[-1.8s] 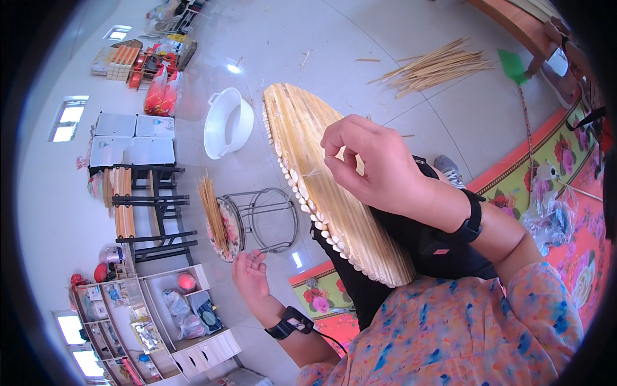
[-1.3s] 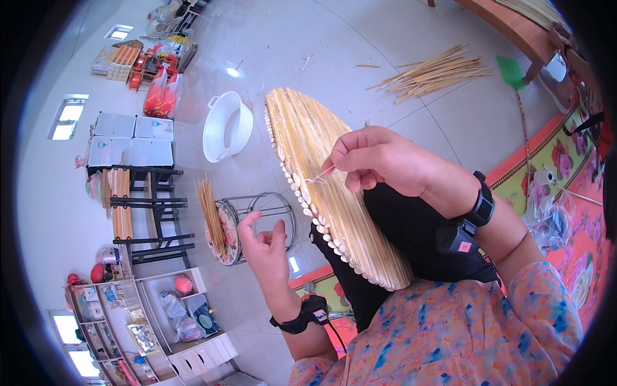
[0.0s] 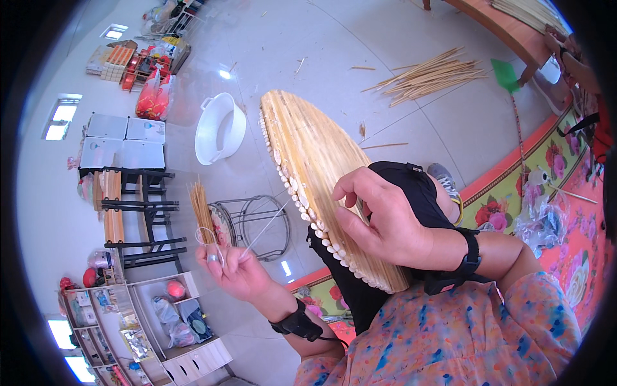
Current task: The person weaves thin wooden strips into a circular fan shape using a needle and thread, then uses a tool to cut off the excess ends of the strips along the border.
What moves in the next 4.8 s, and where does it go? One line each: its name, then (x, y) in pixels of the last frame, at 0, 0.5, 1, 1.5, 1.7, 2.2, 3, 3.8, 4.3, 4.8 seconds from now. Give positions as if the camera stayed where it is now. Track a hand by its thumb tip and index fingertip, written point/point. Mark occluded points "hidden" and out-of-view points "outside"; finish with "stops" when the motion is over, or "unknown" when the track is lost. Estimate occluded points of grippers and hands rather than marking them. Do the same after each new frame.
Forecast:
round woven straw mat: (320, 183) (318, 171) (312, 163) (317, 170) (318, 171) (316, 169) (327, 182) (327, 182) (327, 182) (337, 194)
white thread: (265, 228) (297, 218) (275, 211) (275, 215) (273, 215) (267, 212) (261, 275) (300, 291) (297, 263) (290, 300)
metal sewing needle: hidden hidden hidden hidden hidden hidden (257, 270) hidden hidden (248, 301)
left hand: (198, 258)/(204, 260) (300, 220)/(301, 224) (253, 210)/(273, 223) (242, 218)/(261, 225) (248, 222)/(265, 231) (259, 214)/(270, 195) (201, 298)/(189, 254) (278, 305)/(263, 303) (334, 304)/(328, 312) (235, 301)/(238, 296)
right hand: (342, 214)/(343, 197) (324, 230)/(329, 204) (307, 220)/(327, 198) (316, 227)/(328, 203) (324, 237)/(323, 195) (315, 264)/(307, 208) (340, 310)/(314, 291) (307, 256)/(308, 280) (313, 266)/(315, 291) (325, 207)/(323, 175)

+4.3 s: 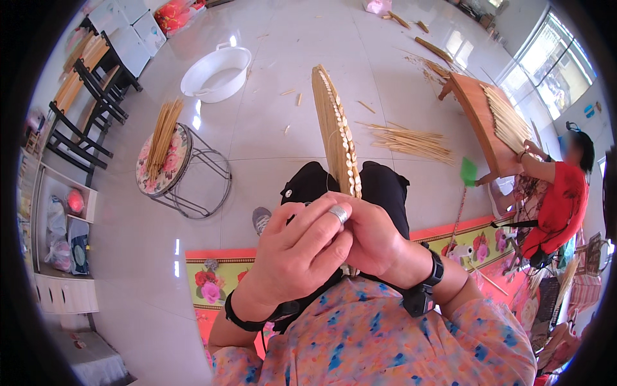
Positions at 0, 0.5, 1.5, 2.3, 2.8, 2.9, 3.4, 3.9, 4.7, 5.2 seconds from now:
round woven straw mat: (339, 150) (341, 164) (344, 159) (344, 166) (340, 168) (341, 169) (343, 164) stops
white thread: (330, 179) (298, 216) (305, 205) hidden hidden hidden (312, 210) (363, 184) (362, 185) (356, 186)
metal sewing needle: hidden (235, 203) (240, 189) hidden hidden hidden hidden (363, 186) (364, 190) (357, 191)
left hand: (335, 239)/(353, 229) (218, 196)/(224, 192) (243, 197)/(246, 194) unknown
right hand: (332, 193)/(328, 215) (354, 157)/(365, 134) (378, 166)/(383, 149) (373, 198)/(380, 177) (364, 199)/(372, 177) (365, 199)/(374, 176) (366, 200)/(378, 172) (378, 202)/(388, 175) (378, 204)/(389, 178) (368, 205)/(382, 180)

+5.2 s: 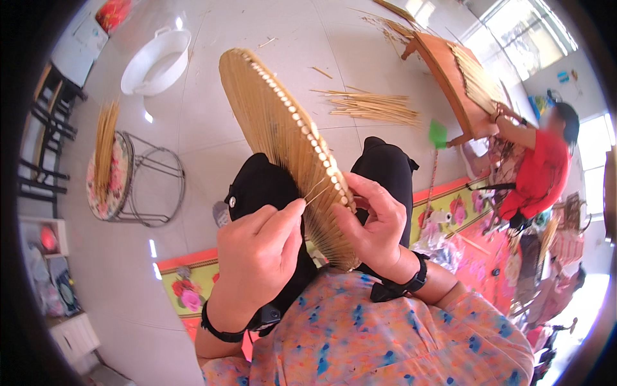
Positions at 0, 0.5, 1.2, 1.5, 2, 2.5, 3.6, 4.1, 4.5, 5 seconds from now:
round woven straw mat: (294, 150) (293, 156) (311, 152) (306, 146) (301, 141) hidden (302, 137) (302, 137) (300, 121) (260, 145)
white thread: (316, 188) (268, 255) (266, 250) (275, 253) (279, 251) (283, 246) (284, 241) (282, 211) (281, 187) (281, 187)
metal sewing needle: (318, 195) (285, 217) (285, 215) (292, 212) (296, 205) (306, 200) (308, 200) hidden hidden hidden
left hand: (292, 217)/(305, 205) (245, 241)/(252, 224) (245, 242)/(250, 226) (255, 235)/(260, 222) (262, 226)/(266, 215) (272, 216)/(275, 206) (277, 214)/(273, 212) (296, 202)/(288, 197) (273, 175)/(268, 120) (205, 145)/(190, 84)
right hand: (334, 204)/(348, 172) (301, 235)/(318, 201) (309, 231)/(321, 201) stops

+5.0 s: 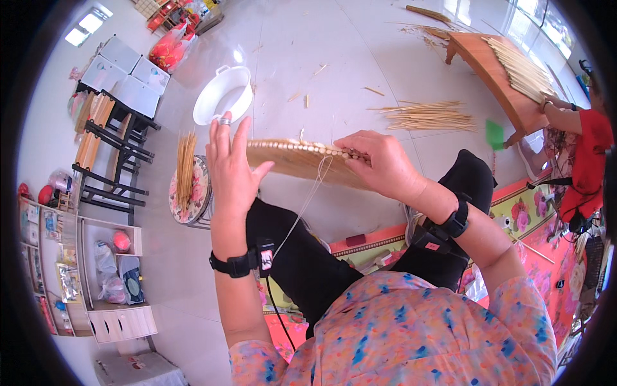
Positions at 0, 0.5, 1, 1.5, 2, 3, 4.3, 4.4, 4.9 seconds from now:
round woven straw mat: (304, 159) (316, 165) (338, 123) (343, 141) (351, 158) (333, 155) (337, 148) stops
metal sewing needle: hidden hidden hidden (355, 140) (355, 140) (355, 140) (359, 167) (358, 167) (356, 171)
red-handled pliers: hidden hidden hidden hidden (300, 283) (266, 255) (357, 193) stops
left hand: (265, 162)/(247, 121) (288, 177)/(278, 168) (329, 165)/(317, 153) (382, 222)/(369, 183) (257, 266)/(251, 261) (271, 262)/(273, 254) (367, 216)/(362, 215) (367, 217)/(361, 215) (363, 218)/(355, 217)
right hand: (353, 159)/(341, 144) (351, 134)/(341, 120) (344, 100)/(347, 83) (365, 141)/(369, 119) (378, 133)/(385, 113) (365, 167)/(372, 150) (364, 168)/(373, 149) (364, 169)/(373, 150) (362, 173)/(372, 153)

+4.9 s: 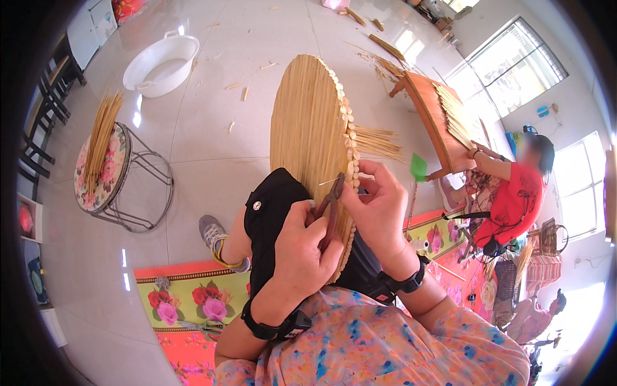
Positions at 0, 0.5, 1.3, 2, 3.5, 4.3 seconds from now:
round woven straw mat: (311, 152) (311, 155) (317, 165) (316, 162) (306, 147) (302, 145)
white thread: hidden hidden (284, 203) (284, 203) (252, 194) (269, 211)
red-handled pliers: (330, 206) (325, 210) (201, 274) (228, 300) stops
left hand: (334, 233)/(326, 232) (337, 238)/(330, 232) (210, 281)/(208, 282) (263, 208)/(257, 178) (233, 184)/(239, 175) (291, 212)/(278, 210)
right hand: (340, 185)/(352, 166) (339, 186)/(351, 171) (345, 184)/(357, 169) (328, 209)/(345, 184) (312, 219)/(344, 179) (314, 220)/(333, 193)

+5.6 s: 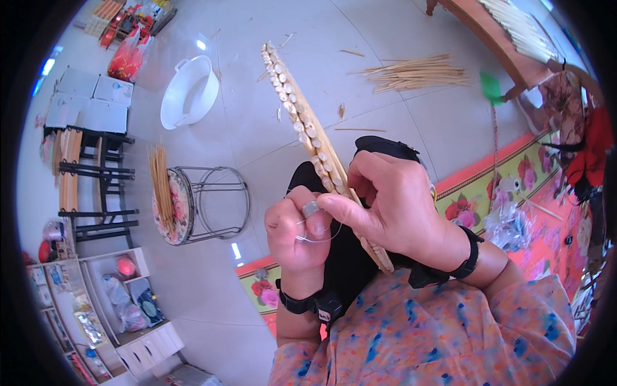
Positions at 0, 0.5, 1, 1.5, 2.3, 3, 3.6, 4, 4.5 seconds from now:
round woven straw mat: (318, 150) (326, 149) (332, 158) (332, 158) (332, 158) (332, 158) (332, 158) (332, 158) (328, 152)
white thread: (323, 238) (283, 195) (315, 219) (323, 227) (323, 227) (323, 227) (315, 222) (343, 244) (392, 156)
metal sewing needle: hidden (326, 212) hidden hidden hidden hidden (287, 287) (272, 276) hidden
left hand: (274, 218)/(295, 240) (294, 204)/(300, 232) (256, 239)/(276, 213) (268, 250)/(262, 245) (299, 236)/(294, 231) (299, 220)/(297, 218) (278, 291)/(266, 296) (286, 274)/(281, 268) (360, 188)/(357, 184)
right hand: (328, 199)/(361, 188) (338, 185)/(369, 182) (369, 165)/(387, 155) (417, 158)/(423, 154) (428, 133)/(425, 133) (412, 149)/(412, 152) (307, 283)/(295, 280) (361, 229)/(353, 229) (371, 116)/(377, 133)

